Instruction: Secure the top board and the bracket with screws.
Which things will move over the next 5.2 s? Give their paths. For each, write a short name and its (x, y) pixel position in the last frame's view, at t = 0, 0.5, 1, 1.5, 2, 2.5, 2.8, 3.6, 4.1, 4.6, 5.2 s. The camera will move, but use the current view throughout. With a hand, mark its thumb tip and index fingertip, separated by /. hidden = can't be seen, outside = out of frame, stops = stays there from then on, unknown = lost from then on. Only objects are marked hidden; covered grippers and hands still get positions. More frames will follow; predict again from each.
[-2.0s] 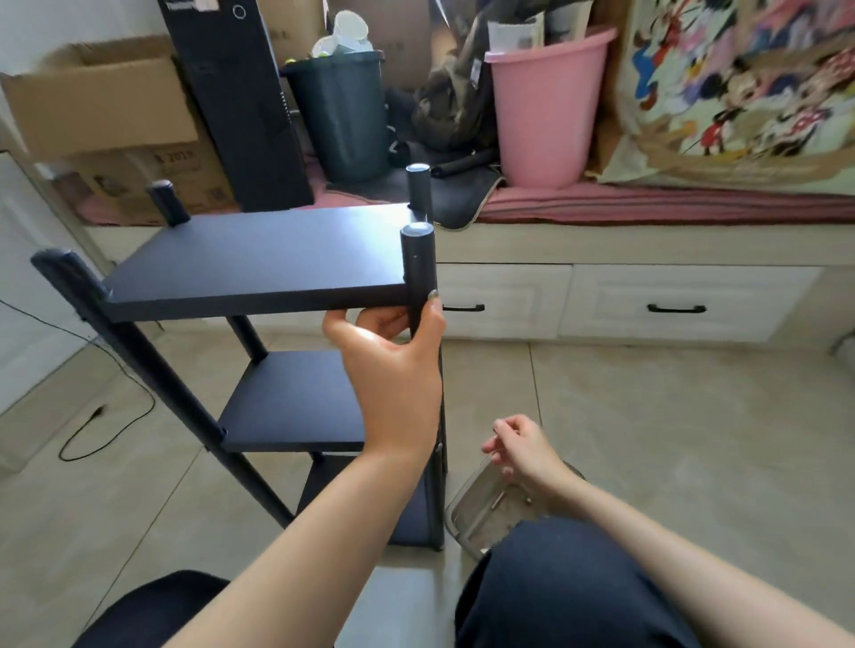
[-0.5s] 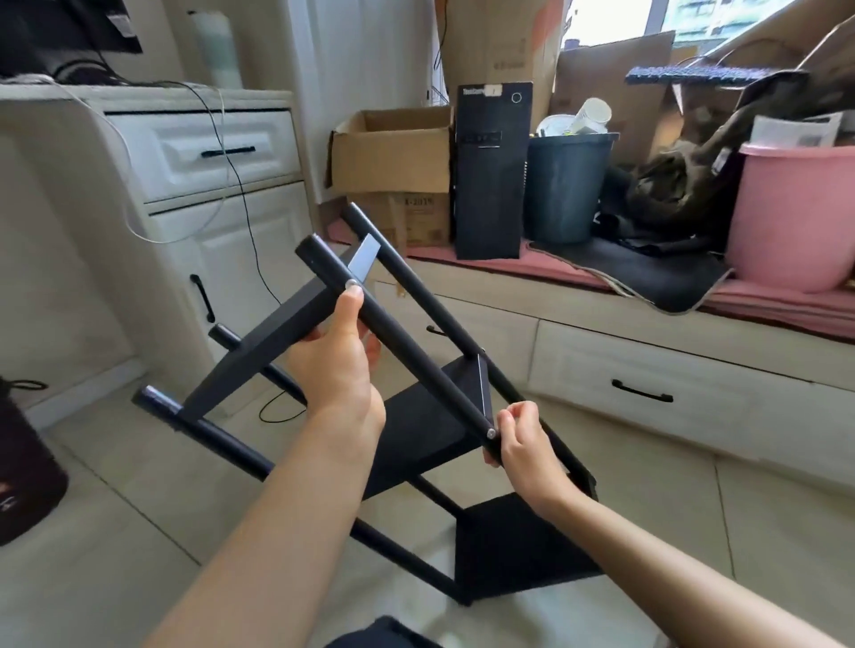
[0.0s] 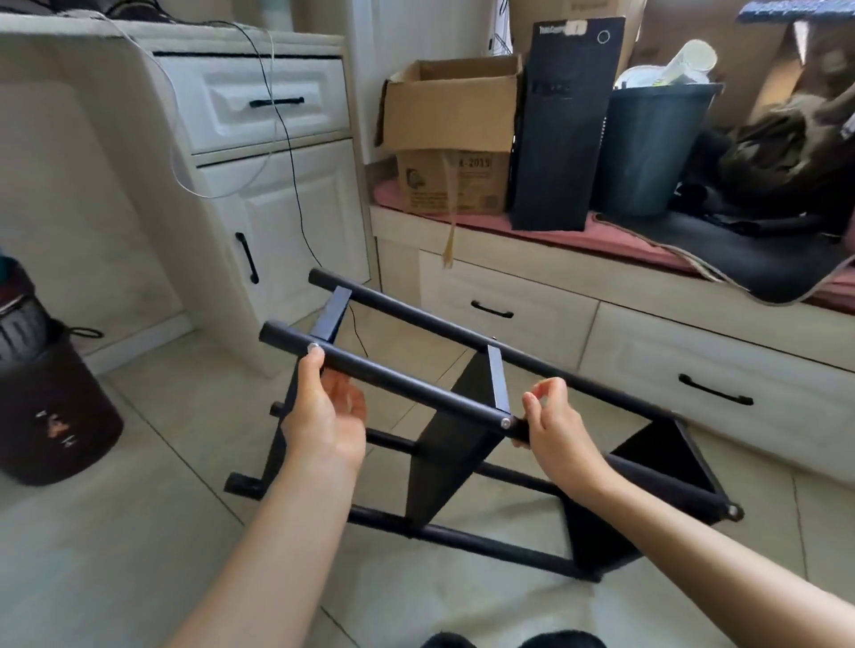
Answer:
black three-tier shelf rack: (454, 438) (475, 470) (475, 485) (463, 486) (452, 456) (435, 451) (449, 458) (451, 469) (448, 457) (448, 461) (451, 463)
small metal nut: hidden hidden hidden (445, 457) (371, 473) (361, 420) hidden hidden (364, 491) hidden hidden
left hand: (322, 345)/(331, 359) (332, 466)/(346, 472) (336, 505)/(347, 502) (327, 505)/(289, 519) (341, 501)/(327, 438) (337, 502)/(359, 423) (336, 506)/(349, 464) (328, 544)/(343, 490) (332, 534)/(351, 453) (333, 536)/(355, 457) (332, 540)/(356, 463)
right hand: (528, 391)/(529, 401) (523, 423)/(526, 436) (512, 445)/(519, 455) (437, 458)/(444, 458) (368, 463)/(367, 463) (363, 422)/(358, 417) (378, 376)/(384, 382) (369, 405)/(378, 409) (361, 493)/(359, 492) (348, 519)/(345, 516) (333, 518)/(335, 517)

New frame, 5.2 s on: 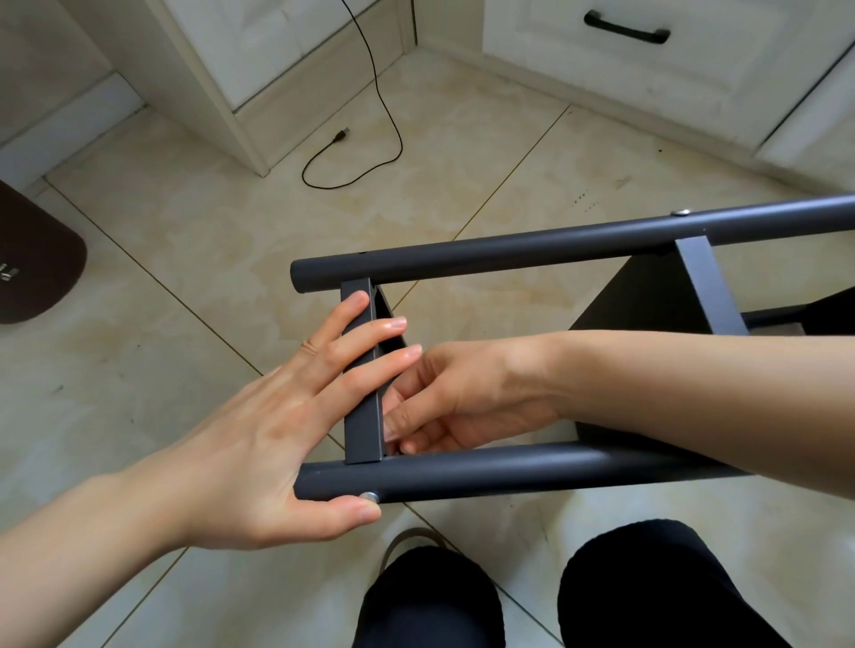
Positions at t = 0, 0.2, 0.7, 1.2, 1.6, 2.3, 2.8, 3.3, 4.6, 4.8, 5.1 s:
right hand: (380, 434)/(384, 440) (377, 442)/(387, 451) (382, 444)/(390, 458) (383, 446)/(392, 459) (382, 445)/(392, 458) (377, 442)/(387, 455) (378, 443)/(385, 457) (375, 446)/(392, 462) stops

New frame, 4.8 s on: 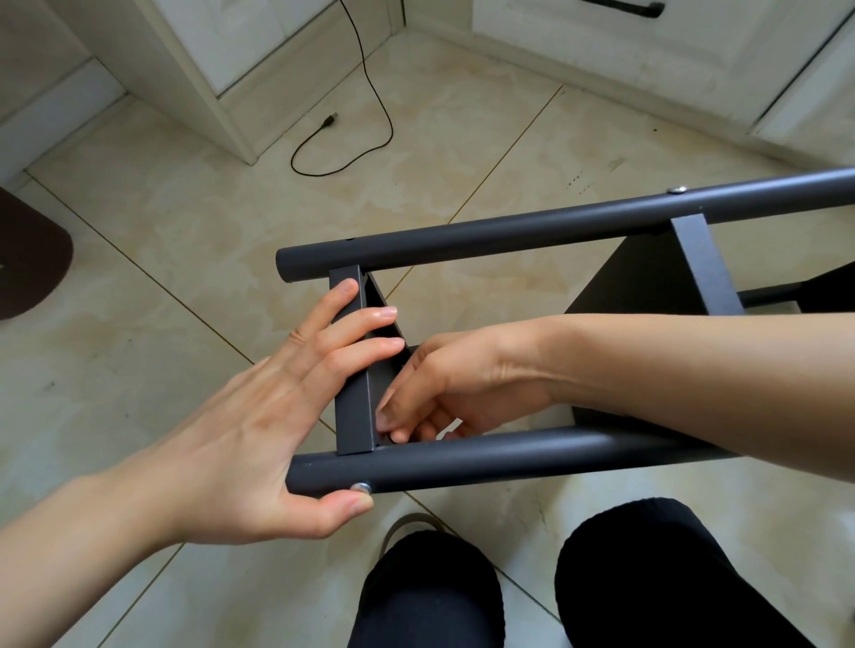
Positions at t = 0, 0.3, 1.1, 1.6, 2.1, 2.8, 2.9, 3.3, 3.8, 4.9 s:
left hand: (370, 492)/(406, 341) (371, 494)/(406, 342) (368, 498)/(406, 348) (370, 496)/(406, 350) (371, 496)/(408, 352) (373, 496)/(407, 356) stops

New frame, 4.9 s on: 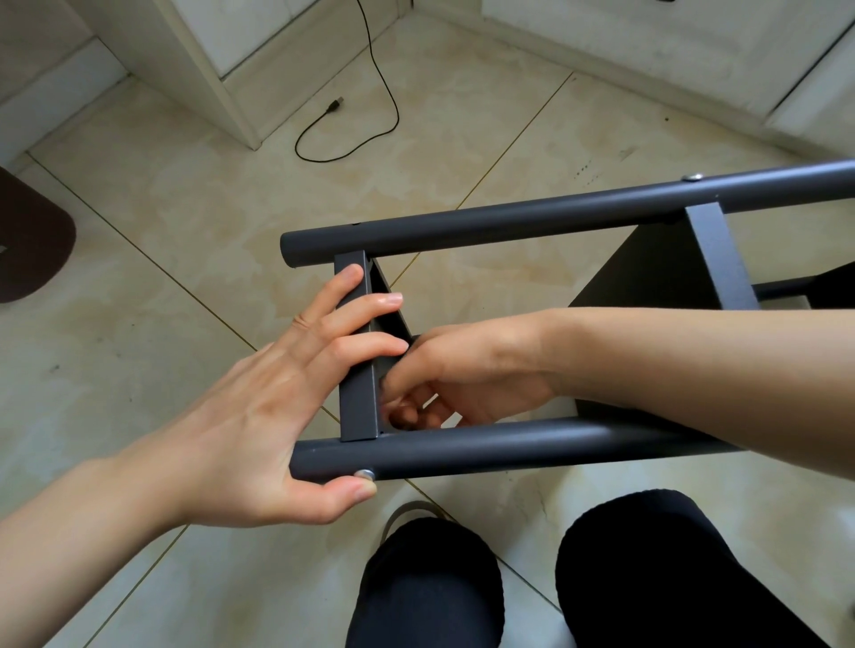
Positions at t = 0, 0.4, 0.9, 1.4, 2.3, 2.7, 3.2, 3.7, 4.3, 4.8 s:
black three-tier shelf rack: (659, 329) (660, 329) (659, 329) (659, 330) (666, 337) (696, 371) (700, 361) (688, 346) (673, 298) outside
left hand: (377, 481)/(413, 345) (380, 481)/(413, 344) (375, 484)/(415, 346) (373, 484)/(415, 346) (373, 474)/(412, 333) (385, 460)/(381, 308) (381, 412)/(380, 388) (370, 353)/(369, 337) (280, 252)/(268, 246) unknown
right hand: (379, 412)/(394, 429) (383, 420)/(404, 430) (382, 422)/(405, 429) (384, 419)/(396, 421) (389, 400)/(392, 425) (464, 388)/(463, 408) (576, 234)/(559, 216) (570, 198)/(553, 161) (615, 73)/(557, 44) unknown

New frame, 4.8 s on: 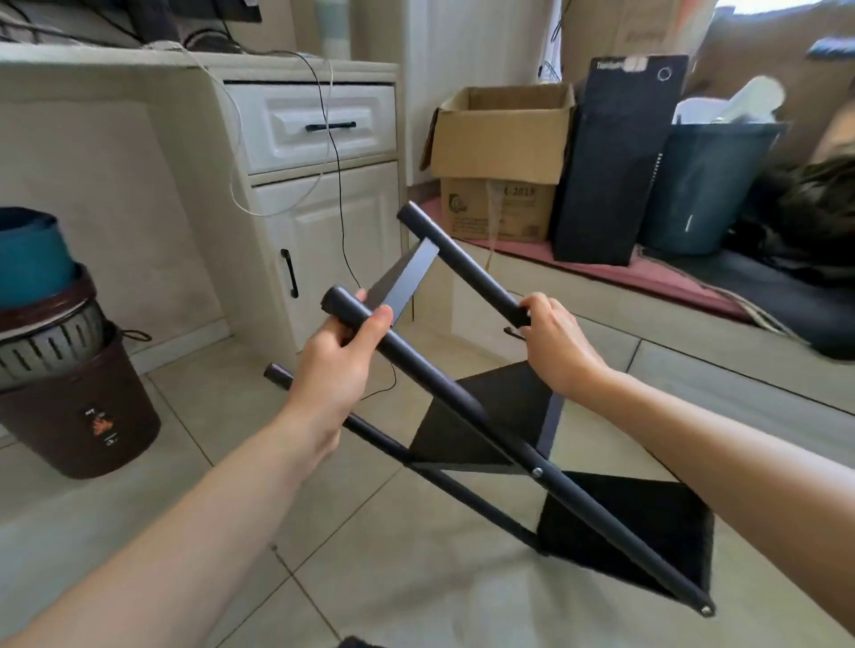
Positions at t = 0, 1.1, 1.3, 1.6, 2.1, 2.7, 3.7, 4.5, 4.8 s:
black three-tier shelf rack: (488, 421) (649, 485) (635, 476) (624, 489) (602, 489) (620, 504) (621, 497) (633, 495) (702, 522)
left hand: (381, 303)/(367, 285) (634, 371)/(655, 340) (609, 357)/(610, 316) (574, 375)/(583, 325) (630, 441)/(630, 374) (689, 437)/(697, 372) (672, 419)/(713, 382) (719, 422)/(734, 380) (803, 440)/(823, 400)
right hand: (521, 328)/(515, 313) (727, 503)/(741, 477) (707, 500)/(724, 480) (677, 517)/(694, 499) (676, 516)/(692, 518) (686, 496)/(695, 486) (686, 497)/(710, 497) (691, 499)/(698, 473) (770, 527)/(776, 498)

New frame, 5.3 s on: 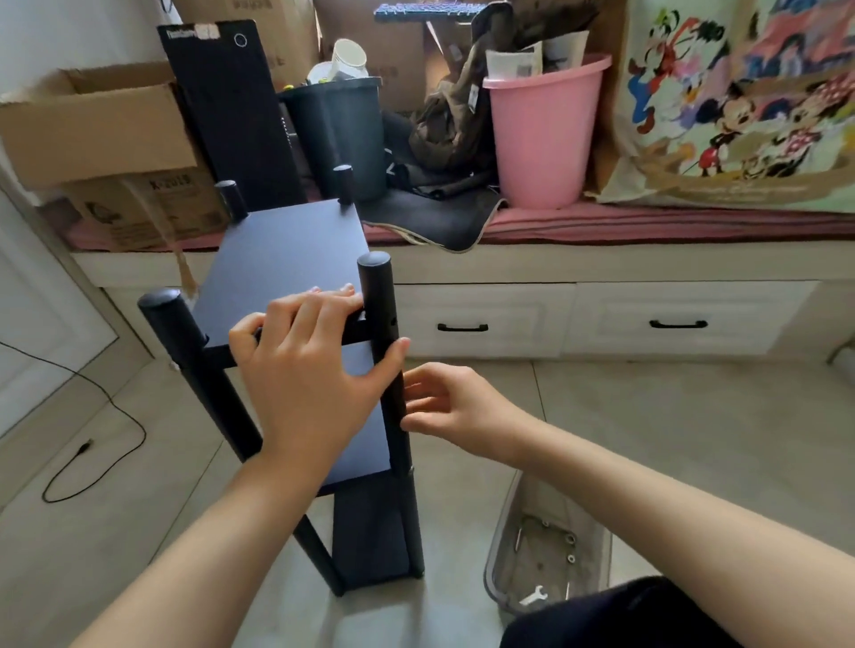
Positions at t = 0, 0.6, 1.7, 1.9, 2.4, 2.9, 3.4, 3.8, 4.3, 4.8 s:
black three-tier shelf rack: (334, 414) (356, 428) (384, 403) (386, 404) (381, 403) (341, 413) (319, 419) stops
long silver screw: (518, 537) (518, 537) hidden hidden hidden (443, 494) (428, 415) (407, 336) (400, 330) (399, 329)
translucent gray plastic bin: (548, 548) (548, 548) (546, 552) (521, 551) (479, 553) stops
left hand: (399, 328)/(352, 303) (399, 327)/(349, 307) (399, 323)/(342, 320) (399, 325)/(342, 320) (408, 331)/(346, 316) (408, 345)/(353, 310) (371, 356)/(344, 300) (357, 345)/(365, 379) (344, 310)/(358, 311) (350, 315)/(351, 307)
right hand: (401, 421)/(396, 389) (525, 504)/(523, 501) (517, 533)/(519, 541) (488, 536)/(495, 541) (441, 559)/(442, 550) (446, 497)/(445, 493) (440, 419)/(444, 414) (419, 352)/(426, 342) (413, 350)/(420, 341) (417, 343)/(421, 335)

